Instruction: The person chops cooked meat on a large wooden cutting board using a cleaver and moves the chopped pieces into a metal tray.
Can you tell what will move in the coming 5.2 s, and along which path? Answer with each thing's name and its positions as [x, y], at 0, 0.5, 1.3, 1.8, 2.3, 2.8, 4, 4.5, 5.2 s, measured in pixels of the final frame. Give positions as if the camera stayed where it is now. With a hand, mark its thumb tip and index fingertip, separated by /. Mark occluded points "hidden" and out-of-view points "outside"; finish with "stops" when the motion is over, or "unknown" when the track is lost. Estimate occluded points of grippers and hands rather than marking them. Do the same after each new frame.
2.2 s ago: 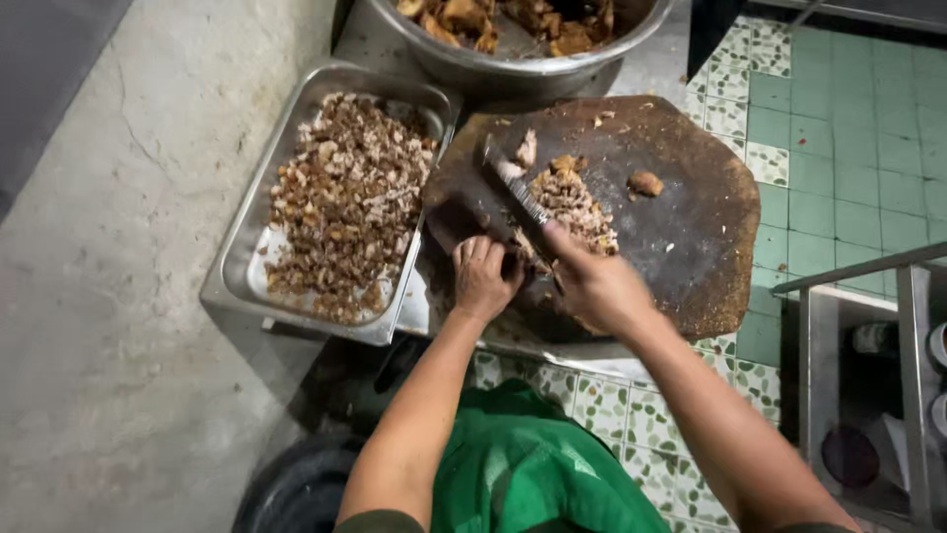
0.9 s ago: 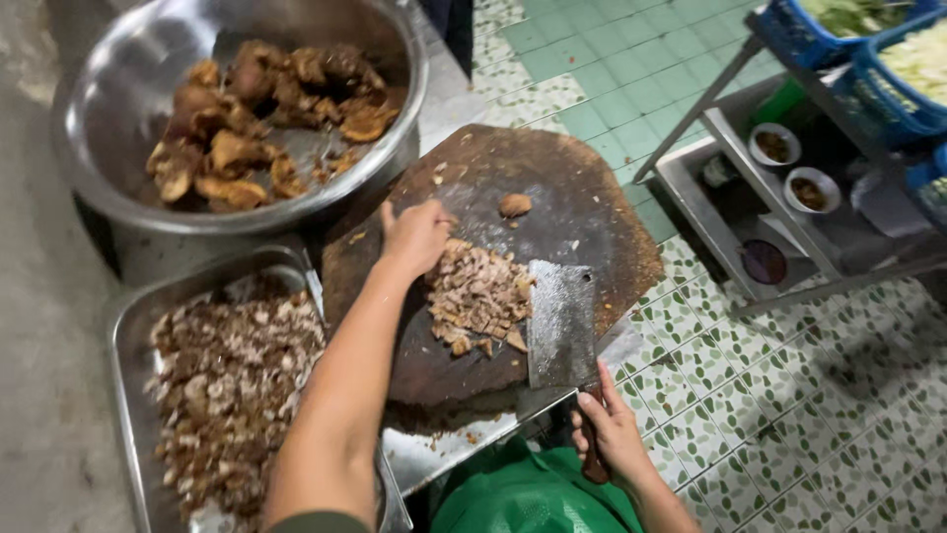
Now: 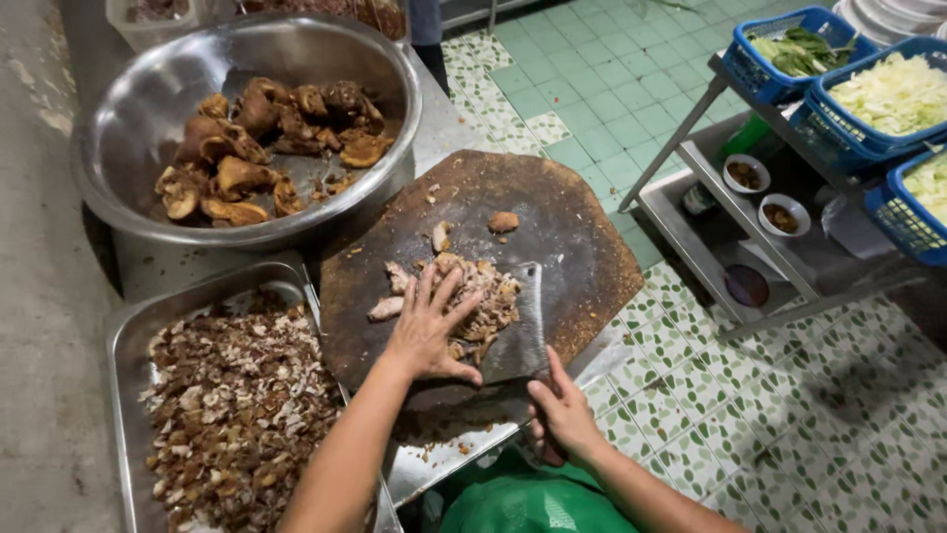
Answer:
steel cleaver: [518, 329] [548, 342] [539, 264] [495, 261] [470, 261] [474, 284] [488, 275] stops
pile of chopped meat: [473, 303] [510, 284] [498, 305] [489, 306] [480, 306] [474, 298] [474, 298] [474, 298] [483, 292]
handful of pale meat pieces: [392, 293] [392, 293] [392, 293] [392, 293] [392, 293] [399, 279] [385, 304] [382, 304] [369, 310]
left hand: [478, 385]/[479, 292] [534, 314]/[487, 271] [538, 332]/[475, 290] [508, 323]/[465, 302] [484, 342]/[457, 320] [429, 308]/[411, 286] [404, 315]/[380, 268] [424, 307]/[363, 286] [498, 326]/[444, 285]
right hand: [533, 387]/[547, 348] [591, 357]/[571, 315] [604, 292]/[570, 248] [560, 302]/[531, 257] [545, 316]/[511, 269] [536, 330]/[518, 281] [540, 330]/[529, 286] [539, 326]/[533, 282] [537, 333]/[524, 288]

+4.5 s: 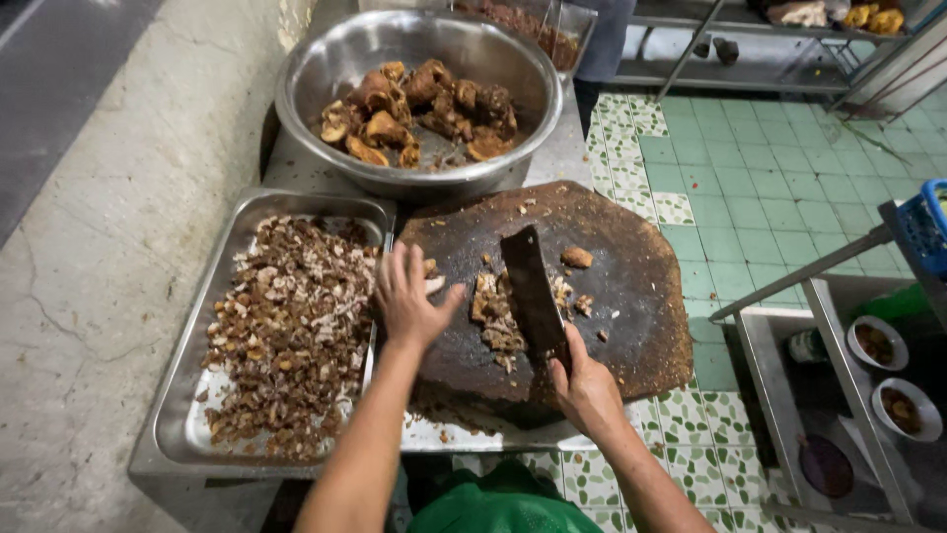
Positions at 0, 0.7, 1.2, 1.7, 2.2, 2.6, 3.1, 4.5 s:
steel cleaver: [534, 296] [528, 295] [476, 282] [470, 288] [486, 282] [486, 277] [489, 273] [576, 216]
left hand: [463, 294]/[424, 252] [518, 343]/[490, 284] [490, 332]/[483, 314] [487, 338]/[476, 318] [492, 338]/[470, 323] [489, 350]/[471, 322] [490, 351]/[466, 317] [494, 341]/[469, 295]
right hand: [554, 361]/[568, 318] [549, 363]/[556, 316] [516, 325]/[502, 275] [520, 339]/[503, 292] [531, 344]/[515, 293] [528, 338]/[514, 287] [529, 351]/[515, 298] [599, 335]/[612, 276]

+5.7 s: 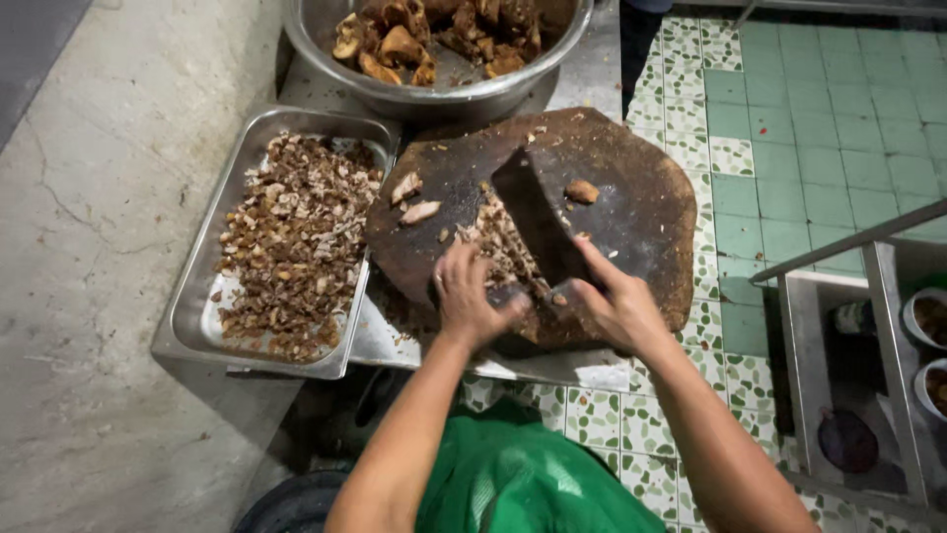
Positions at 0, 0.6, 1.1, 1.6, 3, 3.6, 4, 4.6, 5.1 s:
steel cleaver: [539, 222] [569, 233] [647, 269] [542, 276] [589, 265] [514, 212] [559, 260] [532, 260] [562, 287]
pile of chopped meat: [506, 246] [529, 252] [521, 262] [518, 256] [274, 259] hidden hidden hidden hidden
handful of pale meat pieces: [413, 200] [413, 200] [413, 200] [413, 200] [413, 200] [446, 197] [448, 204] [496, 263] [495, 259]
round brown meat chunk: [582, 191] [582, 191] [582, 191] [582, 191] [582, 191] [493, 196] [466, 202] [487, 231] [507, 257]
small yellowish meat piece: [513, 189] [513, 189] [513, 189] [513, 189] [513, 189] [478, 204] hidden hidden hidden
left hand: [523, 300]/[490, 269] [556, 309]/[504, 241] [539, 307]/[491, 235] [537, 305]/[525, 233] [316, 255]/[273, 228] [437, 202]/[425, 188] [465, 193]/[436, 160] [505, 262]/[516, 230] [512, 285]/[496, 226]
right hand: [579, 285]/[581, 236] [605, 299]/[589, 253] [675, 332]/[692, 289] [555, 337]/[576, 300] [602, 337]/[626, 296] [538, 281]/[533, 227] [560, 338]/[587, 297] [525, 320]/[561, 290] [578, 349]/[599, 309]

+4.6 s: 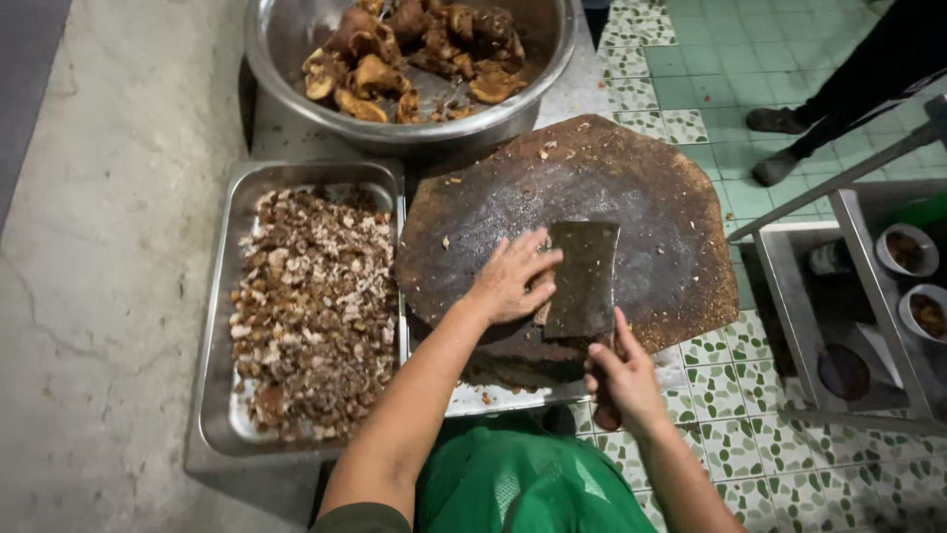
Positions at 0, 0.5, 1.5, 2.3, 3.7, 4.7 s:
steel cleaver: [582, 284] [623, 307] [532, 240] [525, 261] [509, 281] [630, 326]
handful of pale meat pieces: [539, 292] [540, 289] [533, 290] [533, 297] [518, 296] [511, 286]
round brown meat chunk: [515, 255] [545, 281] hidden hidden hidden [550, 281]
left hand: [553, 291]/[556, 255] [571, 317]/[541, 258] [545, 316]/[534, 294] [538, 316]/[527, 290] [524, 326]/[507, 307] [510, 333]/[502, 246]
right hand: [593, 351]/[617, 308] [658, 370]/[663, 322] [590, 292]/[574, 243] [580, 308]/[560, 259] [577, 338]/[551, 285] [651, 391]/[667, 355]

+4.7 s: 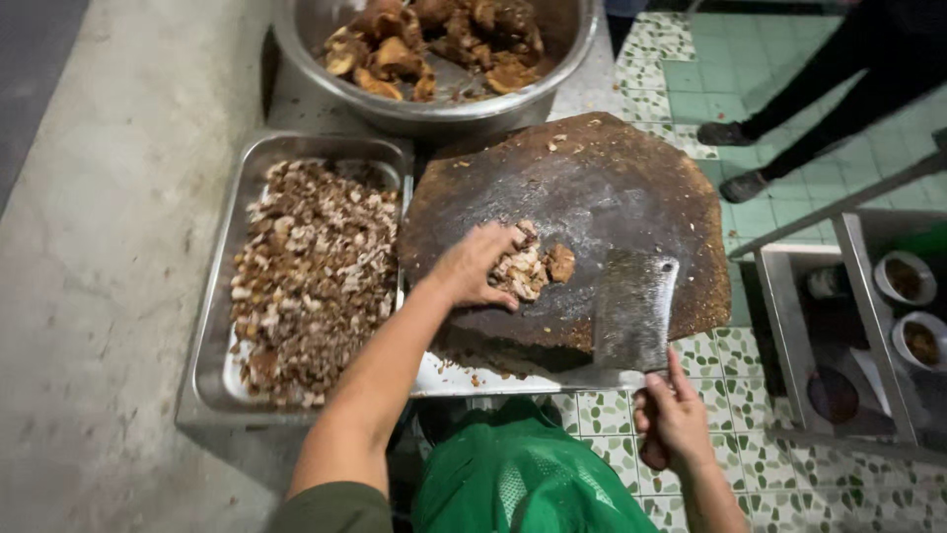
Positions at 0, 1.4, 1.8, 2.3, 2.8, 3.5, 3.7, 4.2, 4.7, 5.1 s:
steel cleaver: [635, 314] [547, 222] [522, 210] [523, 210] [541, 204] [527, 222] [531, 217] [534, 215] [540, 212] [542, 213]
left hand: [515, 310]/[515, 224] [537, 283]/[527, 248] [533, 283]/[521, 245] [527, 276]/[514, 244] [528, 278]/[502, 241] [517, 272]/[494, 250] stops
right hand: [650, 378]/[670, 346] [585, 272]/[578, 213] [566, 263]/[551, 210] [560, 259]/[555, 210] [565, 288]/[575, 233] [556, 300]/[554, 258] [558, 299]/[560, 255] [562, 300]/[566, 254] [568, 304]/[575, 247] [568, 302]/[576, 248]

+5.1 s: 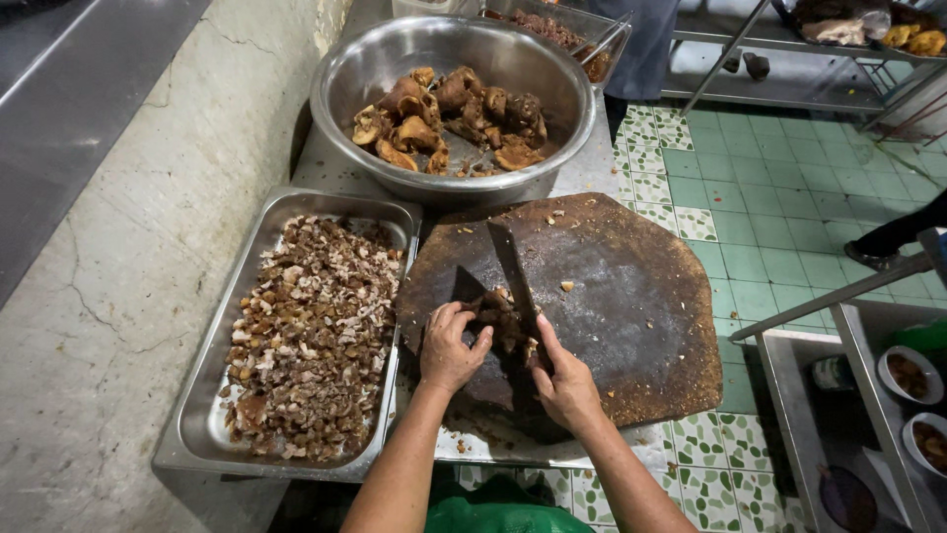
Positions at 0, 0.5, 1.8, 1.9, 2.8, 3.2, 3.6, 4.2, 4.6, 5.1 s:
steel cleaver: [513, 280] [513, 281] [519, 280] [520, 280] [514, 280] [511, 281] [510, 282] [508, 283] [516, 287] [599, 322]
handful of pale meat pieces: [500, 318] [500, 318] [499, 318] [499, 319] [498, 318] [498, 319] [498, 318] [497, 319] [503, 325] [525, 327]
left hand: [488, 330]/[471, 317] [488, 329]/[471, 318] [486, 329]/[472, 318] [485, 328]/[472, 318] [485, 329]/[470, 317] [486, 329]/[469, 318] [485, 331]/[468, 319] [485, 329]/[467, 319] [482, 334]/[472, 317] [539, 359]/[519, 291]
right hand: [536, 367]/[544, 314] [535, 364]/[544, 313] [537, 361]/[550, 312] [537, 359]/[551, 312] [534, 363]/[544, 314] [535, 366]/[542, 314] [533, 366]/[540, 316] [535, 371]/[539, 318] [538, 360]/[548, 316] [615, 387]/[632, 338]

